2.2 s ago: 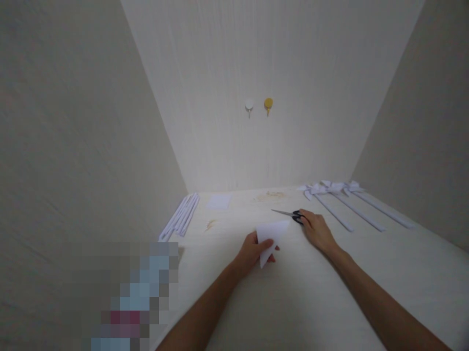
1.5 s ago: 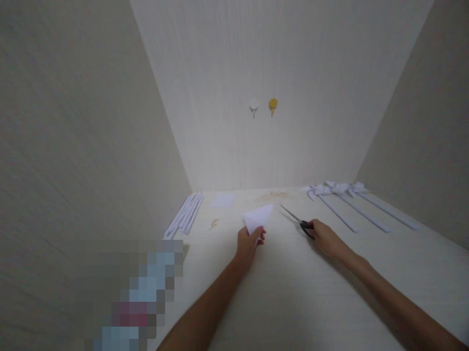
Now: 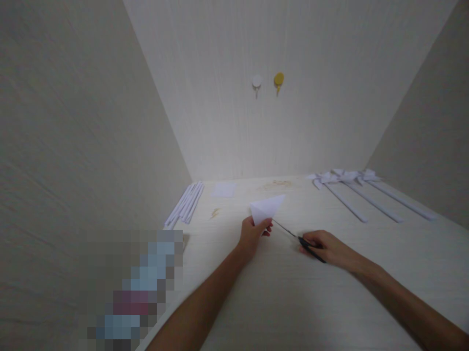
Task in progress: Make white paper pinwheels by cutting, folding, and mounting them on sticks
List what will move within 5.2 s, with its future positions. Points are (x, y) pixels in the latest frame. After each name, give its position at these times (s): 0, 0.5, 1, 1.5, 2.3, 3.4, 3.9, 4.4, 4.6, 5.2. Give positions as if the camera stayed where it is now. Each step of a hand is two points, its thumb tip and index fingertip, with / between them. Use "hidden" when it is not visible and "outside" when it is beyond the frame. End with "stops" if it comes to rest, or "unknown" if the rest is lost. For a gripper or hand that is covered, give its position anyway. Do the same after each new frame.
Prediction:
white creased paper square: (265, 209) (265, 209) (265, 208) (266, 208) (266, 208) (263, 208) (265, 210) (276, 218) (285, 227) (285, 232)
black-handled scissors: (300, 239) (299, 239) (299, 238) (300, 239) (300, 239) (309, 227) (314, 221) (319, 220) stops
left hand: (270, 220)/(270, 223) (270, 219)/(270, 224) (270, 220)/(270, 224) (271, 220)/(270, 224) (271, 220)/(270, 224) (269, 219)/(268, 223) (270, 222)/(269, 225) (279, 229)/(277, 235) (284, 237)/(282, 242) (278, 223)/(288, 241)
right hand: (298, 250)/(314, 254) (299, 250)/(315, 254) (300, 250)/(315, 253) (299, 250)/(315, 254) (299, 249)/(314, 256) (317, 233)/(319, 233) (325, 227)/(323, 229) (303, 222)/(297, 224) (300, 221)/(300, 230) (302, 223)/(301, 225)

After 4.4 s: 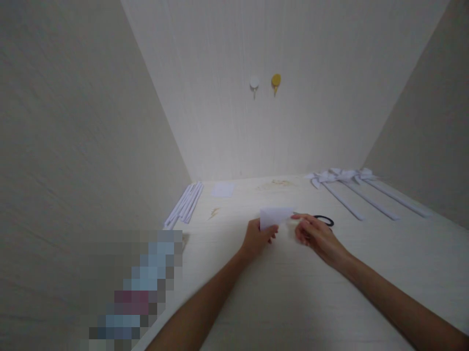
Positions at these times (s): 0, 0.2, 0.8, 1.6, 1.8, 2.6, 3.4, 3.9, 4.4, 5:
white creased paper square: (274, 216) (283, 226) (283, 230) (283, 229) (281, 226) (286, 231) (282, 228) (289, 237) stops
left hand: (277, 227)/(275, 233) (282, 235)/(281, 240) (276, 221)/(286, 239) (277, 222)/(286, 233) (285, 232)/(286, 234) (280, 228)/(282, 233) (278, 223)/(280, 224) (287, 235)/(285, 234) (287, 235)/(284, 238) (287, 234)/(285, 232)
right hand: (300, 221)/(295, 222) (298, 219)/(297, 228) (299, 221)/(298, 224) (299, 222)/(300, 225) (302, 220)/(300, 223) (296, 225)/(288, 224) (291, 236)/(283, 230) (292, 229)/(287, 228) (292, 230)/(287, 230) (291, 231)/(288, 233)

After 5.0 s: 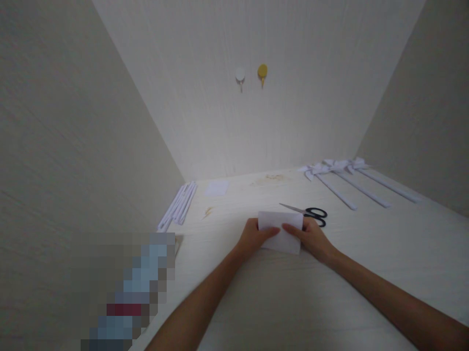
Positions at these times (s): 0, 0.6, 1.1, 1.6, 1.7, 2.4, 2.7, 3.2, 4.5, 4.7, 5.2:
white creased paper square: (281, 232) (279, 236) (281, 230) (278, 229) (279, 227) (270, 217) (266, 215) (256, 210) (254, 192) (252, 184) (255, 178)
black-handled scissors: (306, 212) (306, 212) (306, 212) (306, 212) (306, 212) (306, 212) (306, 212) (307, 213) (290, 211) (290, 214) (286, 222)
left hand: (279, 229)/(278, 228) (261, 211)/(263, 223) (270, 217)/(269, 230) (265, 214)/(257, 232) (268, 217)/(261, 230) (269, 216)/(266, 209) (266, 217)/(261, 211) (251, 208)/(250, 210) (259, 202)/(258, 202) (257, 195)/(256, 194) (262, 191)/(262, 187)
right hand: (283, 226)/(281, 228) (291, 215)/(290, 227) (296, 213)/(298, 228) (293, 212)/(292, 221) (295, 211)/(292, 217) (292, 214)/(296, 230) (294, 212)/(294, 226) (308, 215)/(313, 215) (290, 218)/(287, 231) (289, 222)/(289, 236) (284, 231)/(290, 247)

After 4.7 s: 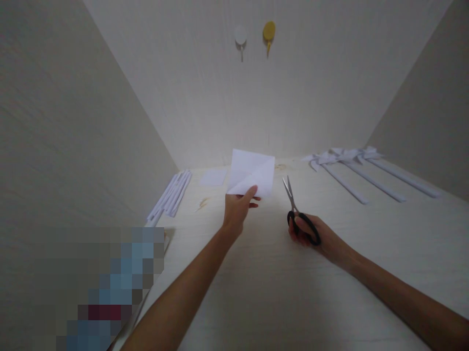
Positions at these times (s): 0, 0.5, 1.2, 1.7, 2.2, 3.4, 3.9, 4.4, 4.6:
white creased paper square: (251, 174) (255, 166) (259, 168) stops
black-handled scissors: (295, 210) (290, 219) (288, 222) (287, 223) (287, 222) (289, 224) stops
left hand: (257, 187)/(255, 185) (263, 183)/(263, 177) (264, 185)/(265, 182) (265, 185)/(264, 181) (266, 186)/(262, 176) stops
right hand: (293, 218)/(292, 234) (289, 230)/(293, 247) (285, 236)/(293, 248) (283, 236)/(296, 247) (282, 236)/(296, 247) (284, 238)/(300, 249) (284, 240)/(302, 250) stops

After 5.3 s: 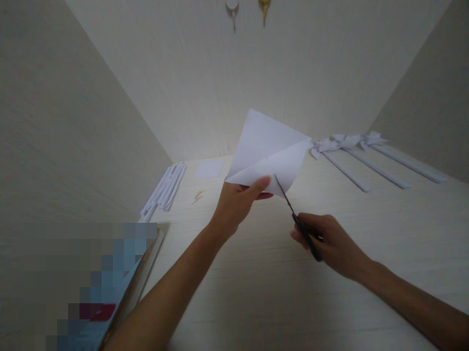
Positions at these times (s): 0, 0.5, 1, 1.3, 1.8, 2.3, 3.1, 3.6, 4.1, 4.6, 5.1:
white creased paper square: (267, 156) (267, 156) (266, 156) (268, 158) (273, 160) (274, 160) (273, 159) (273, 159) (273, 159) (273, 160) (256, 190)
black-handled scissors: (295, 215) (295, 215) (296, 215) (296, 215) (297, 215) (298, 216) (298, 216) (298, 215) (298, 214) (298, 214) (288, 226)
left hand: (272, 178)/(268, 164) (272, 179)/(270, 164) (272, 178)/(268, 164) (273, 180)/(271, 168) (276, 183)/(275, 178) (277, 184)/(276, 180) (277, 184)/(275, 180) (277, 183)/(276, 179) (277, 183)/(275, 177) (276, 185)/(270, 175) (246, 189)/(245, 183)

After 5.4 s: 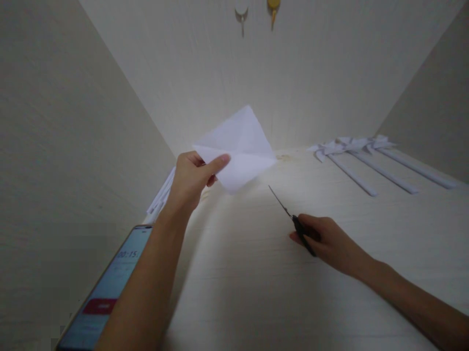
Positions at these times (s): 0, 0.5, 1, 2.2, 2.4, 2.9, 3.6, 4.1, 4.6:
white creased paper square: (237, 151) (260, 153) stops
left hand: (229, 161)/(227, 164) (258, 165)/(255, 171) (265, 173)/(259, 178) (267, 173)/(263, 169) stops

